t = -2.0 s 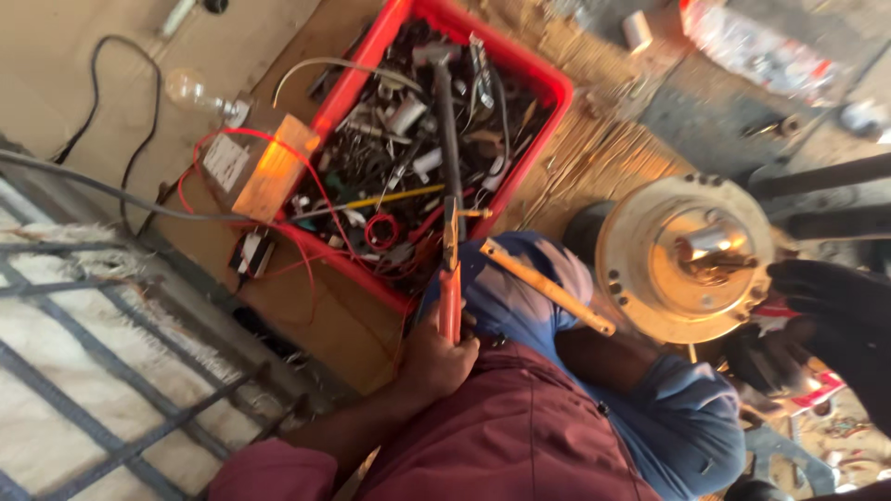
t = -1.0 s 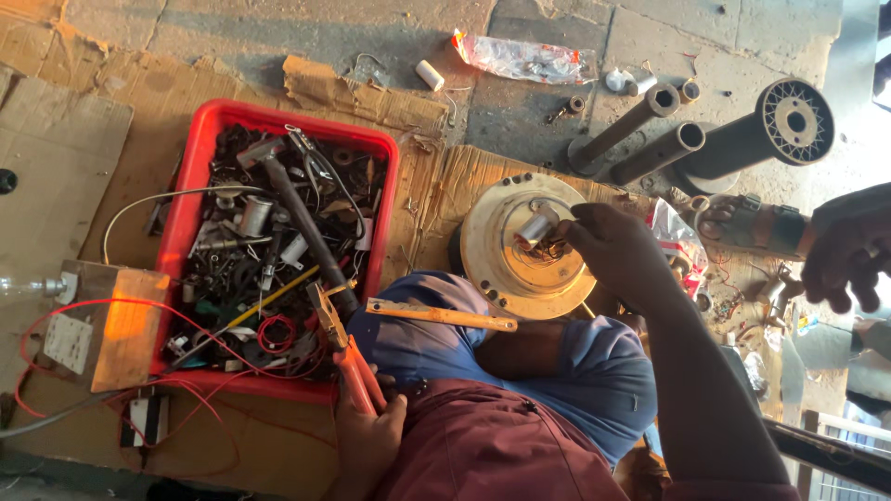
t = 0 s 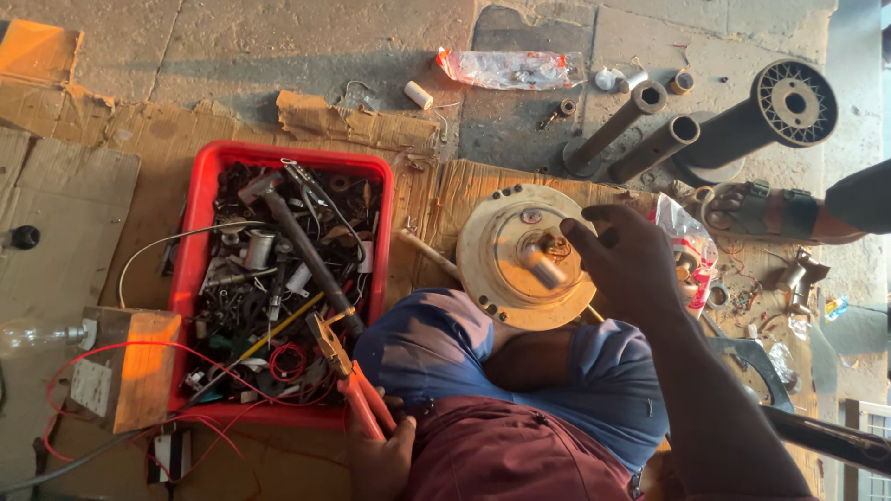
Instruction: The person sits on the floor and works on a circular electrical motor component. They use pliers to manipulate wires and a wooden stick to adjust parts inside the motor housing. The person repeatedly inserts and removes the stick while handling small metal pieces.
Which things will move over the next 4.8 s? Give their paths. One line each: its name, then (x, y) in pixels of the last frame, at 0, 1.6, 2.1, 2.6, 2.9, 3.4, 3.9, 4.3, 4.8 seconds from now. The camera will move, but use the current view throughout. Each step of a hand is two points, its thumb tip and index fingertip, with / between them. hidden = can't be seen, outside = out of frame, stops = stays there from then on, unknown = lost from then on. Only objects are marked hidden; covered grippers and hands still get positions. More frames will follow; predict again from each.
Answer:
orange-handled pliers: (354, 383) hidden (344, 368) (370, 367) (368, 378) (385, 353) (406, 321) (426, 291) (419, 338)
blue and red handled pliers: hidden hidden hidden hidden hidden outside (671, 197) (685, 317) (582, 378)
small metal bolt: (338, 316) hidden (335, 308) (361, 308) (358, 321) (388, 294) (427, 260) (466, 225) (470, 294)
right hand: (565, 229)/(585, 217) outside (588, 97)/(567, 102) (558, 18)/(499, 51) outside outside (711, 161)/(686, 156) (675, 346)/(663, 336) (587, 414)/(572, 391)

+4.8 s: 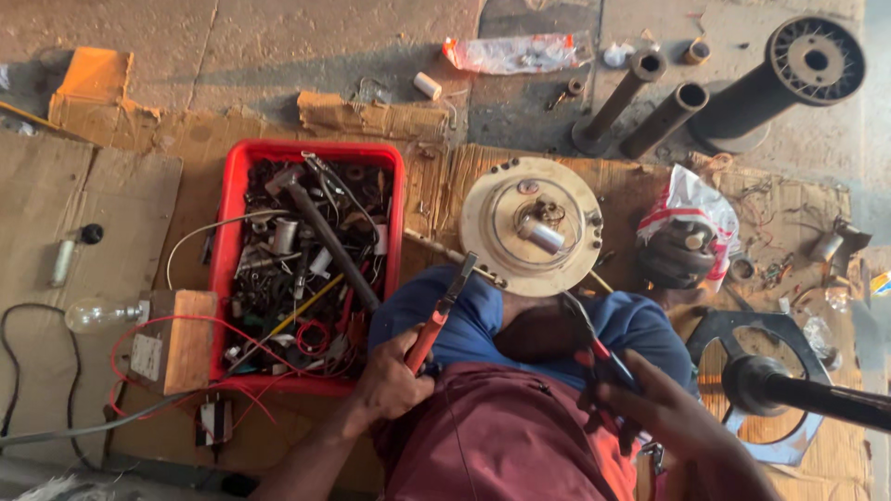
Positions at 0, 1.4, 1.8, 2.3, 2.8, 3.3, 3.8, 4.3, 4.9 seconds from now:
orange-handled pliers: (437, 317) (448, 325) (448, 329) (444, 342) (440, 336) stops
blue and red handled pliers: (601, 356) (551, 314) (552, 326) (573, 362) (646, 437) stops
small metal bolt: (486, 274) (497, 291) (498, 295) (502, 312) (495, 305) stops
left hand: (429, 378)/(431, 327) (423, 381)/(444, 338) (425, 379)/(444, 332) (421, 389)/(427, 374) (420, 387)/(435, 351) (422, 390)/(432, 334) stops
right hand: (606, 391)/(593, 370) (551, 351)/(564, 336) (551, 365)/(568, 353) (619, 408)/(603, 419) (654, 426)/(656, 403) (513, 304)/(500, 313) (498, 312)/(501, 302) (507, 317)/(505, 306) (512, 316)/(509, 296)

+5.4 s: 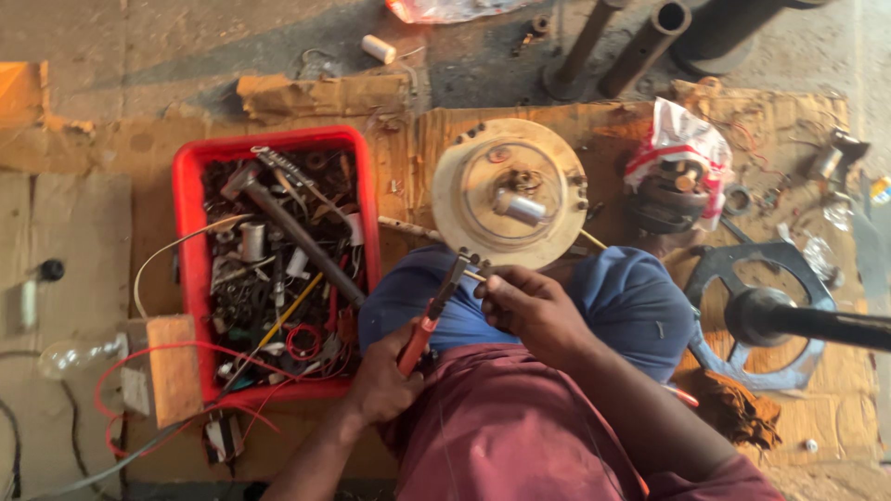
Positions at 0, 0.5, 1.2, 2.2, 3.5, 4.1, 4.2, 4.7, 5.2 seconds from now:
orange-handled pliers: (430, 317) (408, 355) (414, 369) stops
hollow tan rod: (411, 228) (411, 228) (397, 229) (315, 132) (552, 89) (542, 142) (568, 131) (570, 139) (519, 128)
small metal bolt: (476, 277) (508, 292) (649, 273) (632, 274) (621, 268) hidden hidden hidden (555, 202)
silver cylindrical capacitor: (521, 207) (521, 207) (521, 207) (521, 207) (521, 207) (517, 214) (516, 215) (496, 190) (496, 190)
left hand: (419, 375)/(425, 315) (386, 415)/(394, 382) (428, 238)/(423, 236) (311, 170)/(283, 167) (569, 146)/(518, 120) (532, 234)/(507, 155) (534, 237)/(507, 161) (527, 216)/(520, 167) (517, 202)/(524, 182)
right hand: (496, 279)/(482, 281) (527, 303)/(518, 296) (666, 264)/(658, 263) (647, 264)/(635, 257) (635, 257)/(630, 248) (577, 203)/(590, 149) (546, 189)/(560, 134) (544, 184)/(569, 136) (582, 219)/(556, 195)

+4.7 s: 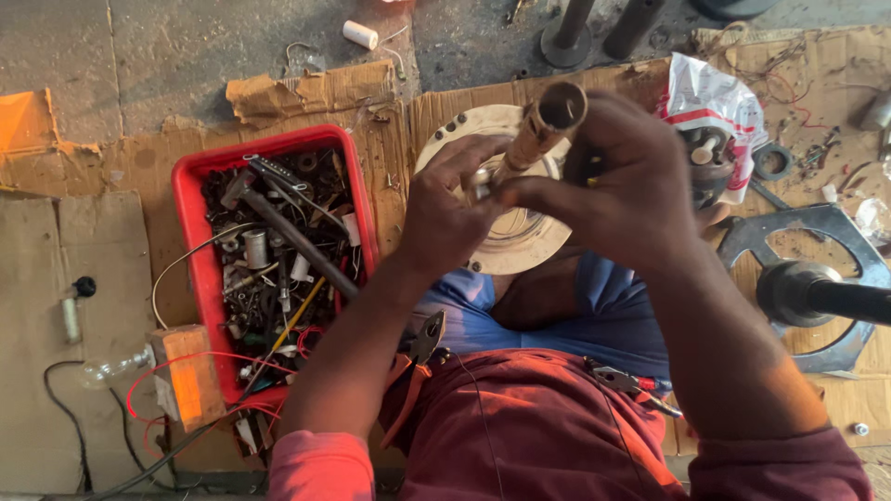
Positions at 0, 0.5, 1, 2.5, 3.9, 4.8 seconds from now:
hollow tan rod: (540, 132) (494, 116) (499, 126) (589, 91) (553, 111) (476, 239)
small metal bolt: hidden (548, 189) (533, 249) hidden hidden hidden
silver cylindrical capacitor: (480, 182) (478, 184) (475, 187) (495, 160) (481, 160) (475, 179)
left hand: (517, 207)/(506, 154) (502, 195)/(509, 172) (486, 245)/(491, 210) (503, 177)/(486, 142) (527, 194)/(505, 153) (520, 220)/(487, 181)
right hand: (519, 181)/(543, 125) (577, 206)/(549, 180) (560, 253)/(535, 243) (536, 169)/(540, 126) (527, 175)/(531, 134) (578, 128)/(582, 122)

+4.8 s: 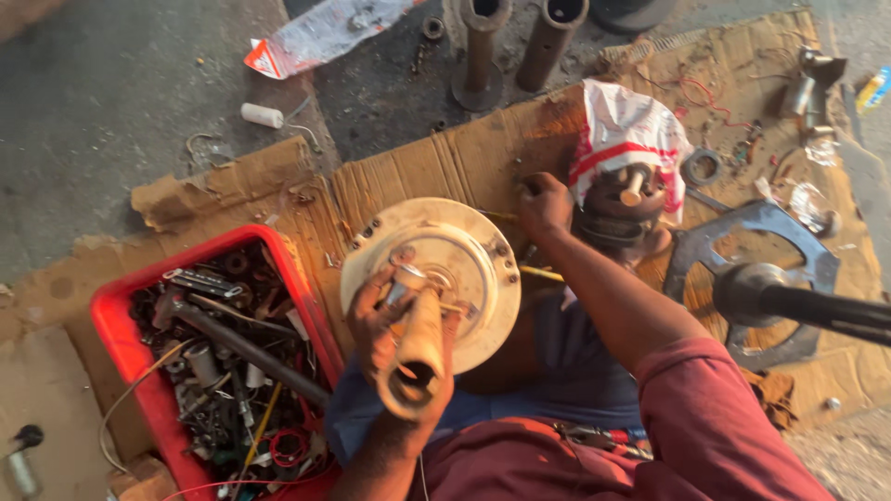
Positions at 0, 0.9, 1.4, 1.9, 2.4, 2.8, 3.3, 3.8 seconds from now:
hollow tan rod: (419, 348) (418, 372) (440, 343) (436, 295) (460, 316) (490, 296) (499, 295) (493, 286)
small metal bolt: hidden hidden hidden hidden (360, 273) (418, 333) (464, 337) (477, 337)
left hand: (462, 310)/(416, 286) (448, 308)/(417, 299) (411, 308)/(418, 281) (408, 294)/(414, 272) (335, 276)/(341, 259) (398, 360)/(397, 340) (449, 361)/(454, 343) (453, 359)/(462, 340)
right hand: (510, 171)/(513, 162) (519, 134)/(518, 120) (530, 201)/(510, 185) (448, 322)/(425, 275) (453, 319)/(430, 280) (528, 291)/(525, 277) (514, 314)/(509, 304) (504, 338)/(496, 300)

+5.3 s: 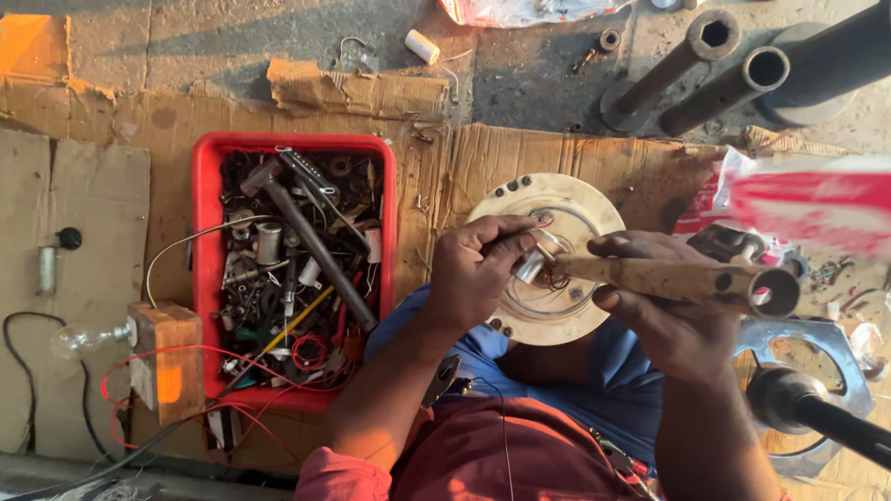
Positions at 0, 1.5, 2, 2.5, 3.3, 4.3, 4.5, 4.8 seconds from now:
hollow tan rod: (675, 281) (793, 368) (798, 390) (718, 307) (705, 295) (638, 297) (657, 306) (633, 295)
silver cylindrical capacitor: (533, 260) (675, 330) (668, 334) (620, 327) (646, 314) (662, 229) (639, 252) (617, 259)
left hand: (530, 242)/(535, 227) (679, 371)/(669, 301) (685, 366)/(694, 330) (652, 357)/(634, 329) (665, 342)/(641, 307) (659, 264)/(655, 238) (640, 286)/(640, 259) (626, 296)/(623, 263)
right hand: (607, 304)/(624, 253) (738, 408)/(771, 366) (752, 425)/(790, 378) (763, 342)/(777, 313) (759, 273)/(762, 255) (741, 162)/(734, 155) (738, 242)/(740, 234) (673, 302)/(664, 281)

